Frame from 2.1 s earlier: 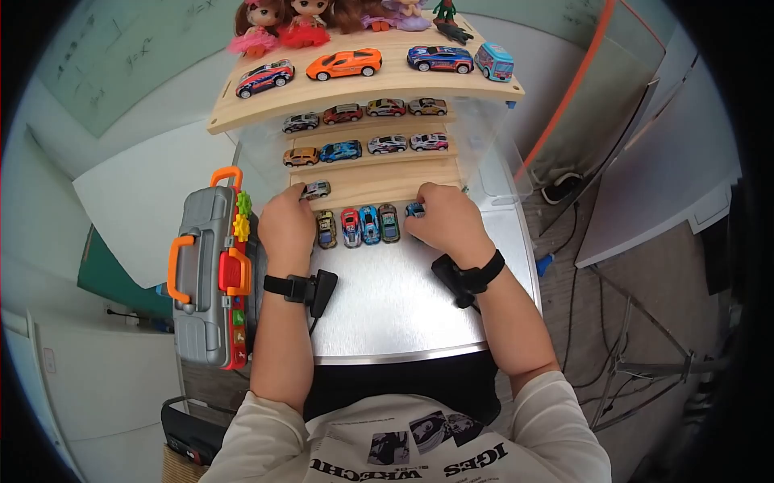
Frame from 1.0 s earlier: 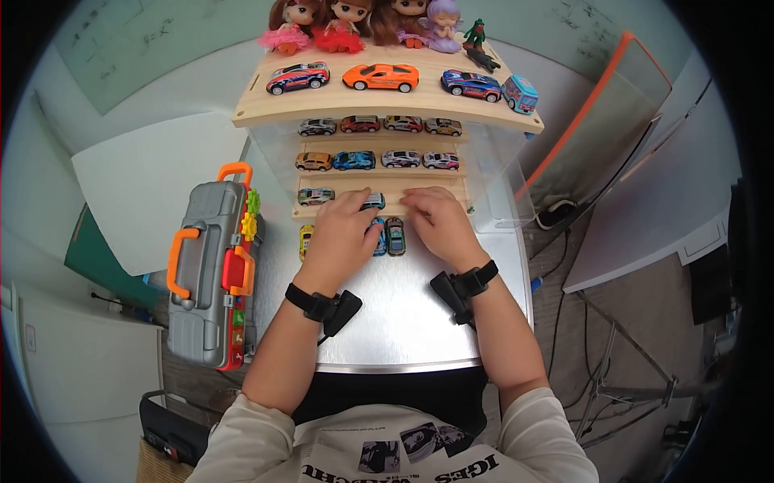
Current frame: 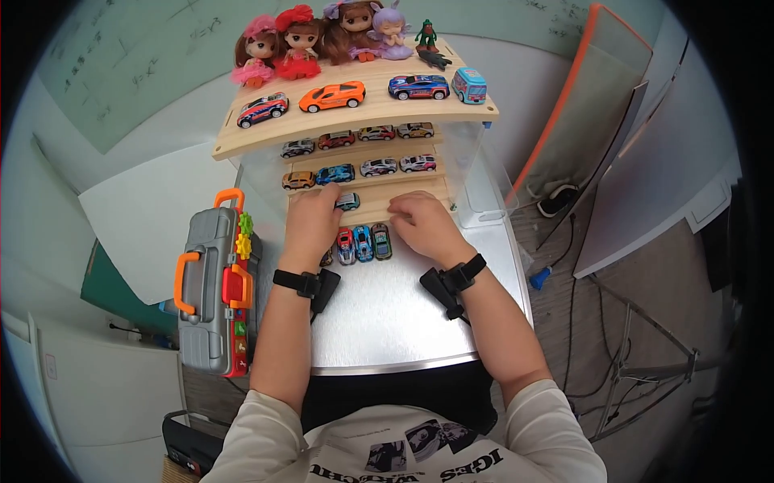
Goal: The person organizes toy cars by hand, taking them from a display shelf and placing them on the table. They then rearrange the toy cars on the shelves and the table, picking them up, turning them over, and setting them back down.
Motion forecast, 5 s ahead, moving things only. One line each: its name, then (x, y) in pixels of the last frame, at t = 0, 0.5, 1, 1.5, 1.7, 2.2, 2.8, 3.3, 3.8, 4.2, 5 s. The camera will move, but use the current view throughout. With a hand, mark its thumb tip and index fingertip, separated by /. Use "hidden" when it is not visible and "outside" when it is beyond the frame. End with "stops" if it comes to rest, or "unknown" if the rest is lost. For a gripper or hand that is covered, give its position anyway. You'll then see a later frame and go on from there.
dark green toy car: (382, 240) (382, 240) (384, 247) (406, 199) (398, 205) (389, 201) (386, 199) (375, 200) stops
bright blue toy race car: (364, 243) (364, 243) (364, 243) (364, 243) (364, 243) (364, 243) (364, 243) (364, 243) (370, 237) (373, 219) (412, 197)
left hand: (340, 210)/(335, 197) (329, 215)/(327, 198) (342, 222)/(343, 203) (366, 238)/(362, 221) (374, 246)/(367, 227) (368, 255)/(358, 239) (359, 260)/(356, 240) (365, 265)/(364, 241) (378, 253)/(367, 229) (383, 222)/(366, 222) (359, 212)/(357, 217)
right hand: (398, 218)/(392, 207) (389, 220)/(387, 205) (383, 266)/(382, 238) (408, 205)/(408, 185) (404, 213)/(399, 197) (397, 209)/(391, 197) (401, 208)/(395, 204) (396, 211)/(386, 203) (398, 216)/(388, 204) (376, 242)/(367, 211) (419, 205)/(417, 190)

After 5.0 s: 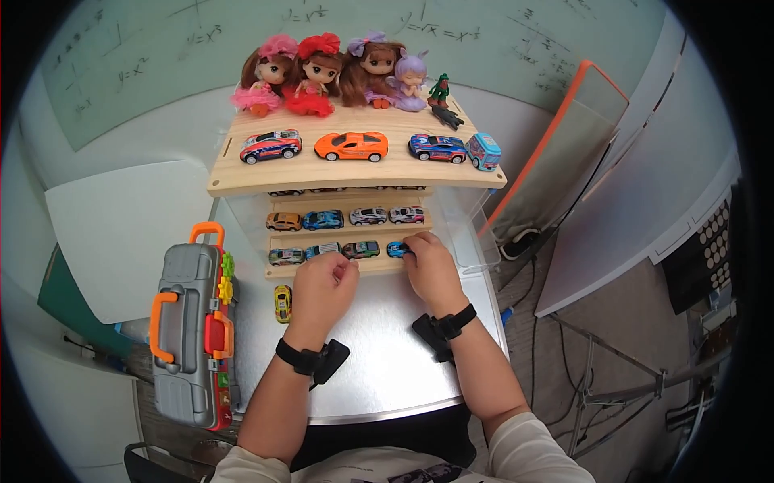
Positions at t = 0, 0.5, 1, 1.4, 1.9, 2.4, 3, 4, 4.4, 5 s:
red and white toy car: hidden hidden hidden (345, 291) (362, 305) (357, 280) (374, 268) (377, 259) (371, 268) (369, 267)
yellow toy car: (283, 303) (283, 303) (283, 303) (283, 303) (283, 303) (292, 291) (349, 303) (368, 273) (373, 285) (295, 296)
gold and gray toy car: hidden hidden hidden hidden hidden (313, 298) (365, 311) stops
left hand: (352, 263)/(347, 267) (352, 262)/(347, 268) (340, 275)/(326, 280) (348, 299)/(335, 288) (348, 290)/(340, 290) (305, 304)/(286, 303) (357, 319)/(341, 285) (368, 274)/(370, 263) (373, 277)/(368, 252) (300, 309)/(280, 297)
right hand: (407, 257)/(406, 242) (408, 253)/(401, 240) (407, 253)/(398, 241) (376, 284)/(374, 277) (359, 322)/(364, 298) (361, 293)/(364, 296) (377, 271)/(377, 275) (388, 263)/(385, 267) (380, 274)/(378, 276) (377, 274)/(376, 276)

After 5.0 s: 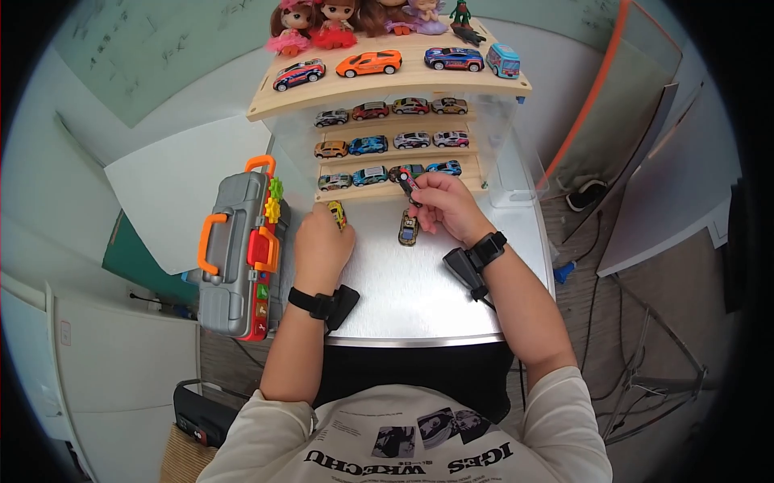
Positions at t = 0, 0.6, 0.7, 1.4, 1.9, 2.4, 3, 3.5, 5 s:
bright blue toy race car: (444, 168) (444, 168) (444, 168) (444, 168) (444, 168) (444, 168) (444, 168) (444, 168) (418, 210)
red and white toy car: (408, 185) (413, 181) (413, 180) (398, 189) (382, 219) (388, 210) stops
gold and gray toy car: (409, 227) (413, 221) (407, 219) (361, 212) stops
left hand: (344, 229)/(326, 218) (418, 238)/(399, 227) (410, 233)/(393, 229) (379, 220)/(357, 211) (396, 235)/(385, 213) (390, 230)/(394, 213) (381, 175)/(387, 181) (379, 188)/(383, 189) (350, 211)/(346, 206)
right hand: (415, 191)/(415, 194) (422, 184)/(420, 188) (423, 182)/(421, 188) (406, 200)/(408, 197) (398, 223)/(392, 217) (409, 203)/(405, 203) (411, 202)/(406, 201) (411, 203)/(404, 200) (413, 217)/(434, 212)

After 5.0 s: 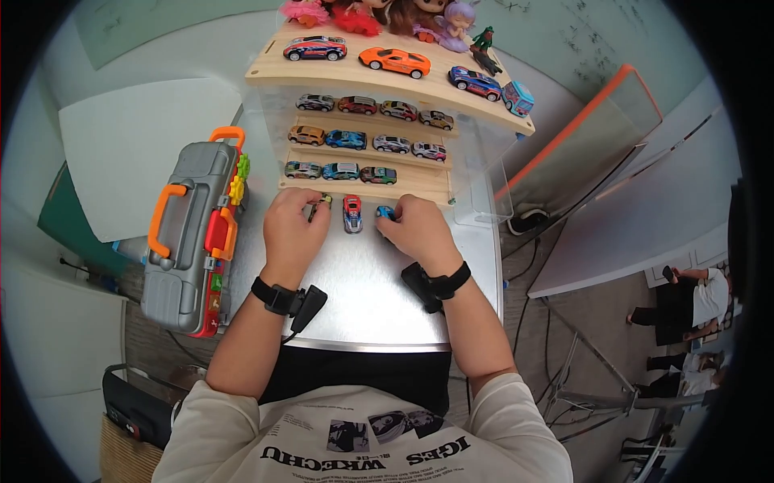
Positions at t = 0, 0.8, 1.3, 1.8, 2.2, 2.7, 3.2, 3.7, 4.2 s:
light blue toy car with white roof: (342, 171) (342, 171) (342, 171) (342, 171) (342, 171) (386, 185) (434, 219) stops
dark green toy car: (379, 175) (378, 175) (417, 218) (405, 218) stops
left hand: (321, 205)/(317, 199) (325, 204)/(322, 201) (322, 203)/(320, 200) (319, 199)/(318, 197) (320, 201)/(319, 198) (319, 198)/(317, 196) (324, 204)/(323, 203) (309, 196)/(309, 196) (315, 179)/(308, 165)
right hand: (381, 221)/(401, 220) (389, 190)/(394, 171) (416, 219)/(432, 222) (399, 217)/(415, 237) (358, 186)/(360, 175) (388, 194)/(403, 194) (430, 227)/(448, 232) (345, 247)/(347, 252) (348, 265)/(348, 271)

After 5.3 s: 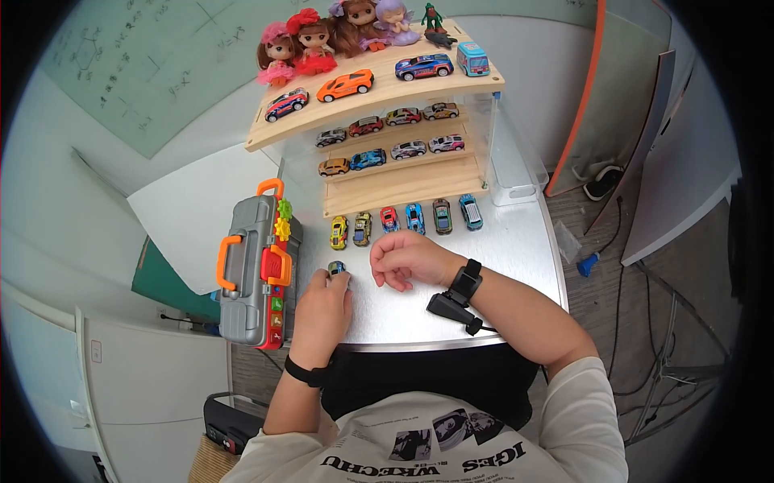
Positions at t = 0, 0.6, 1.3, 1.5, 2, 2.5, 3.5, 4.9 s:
blue and black patterned toy car: (368, 159) (368, 159) (372, 159) (375, 158) (363, 203) (370, 279) (367, 260) (366, 253)
small tan-orange toy car: (334, 167) (334, 167) (334, 167) (334, 167) (334, 167) (334, 167) (334, 167) (361, 195)
left hand: (347, 297)/(346, 276) (343, 281)/(346, 262) (366, 176)/(365, 158) (371, 171)/(370, 150) (362, 213)/(362, 187) (373, 306)/(379, 287) (368, 281)/(369, 263) (363, 205)/(358, 185)
right hand: (378, 265)/(378, 271) (379, 268)/(378, 272) (385, 251)/(387, 261) (386, 261)/(390, 272) (396, 244)/(406, 259) (395, 242)/(408, 258) (390, 246)/(402, 260) (417, 221)/(428, 243)

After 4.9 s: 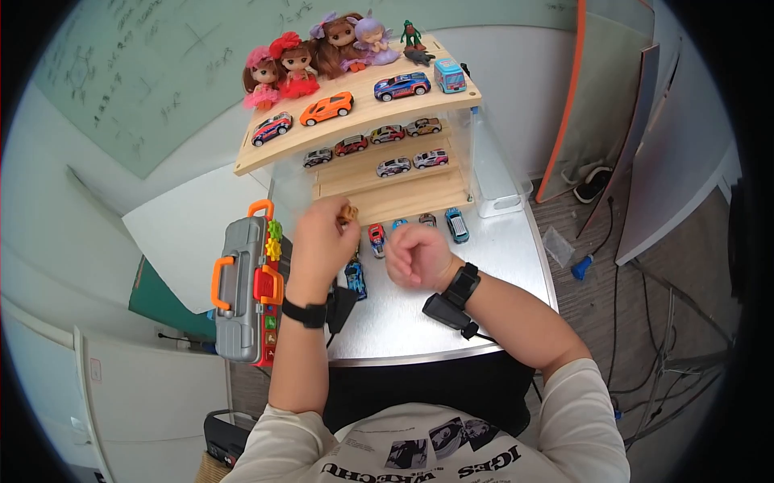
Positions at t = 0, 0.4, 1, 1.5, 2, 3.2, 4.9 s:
small tan-orange toy car: (347, 214) (383, 279) (374, 267) stops
left hand: (350, 223)/(344, 205) (388, 308)/(393, 297) (387, 295)/(394, 284) (390, 299)/(398, 290) stops

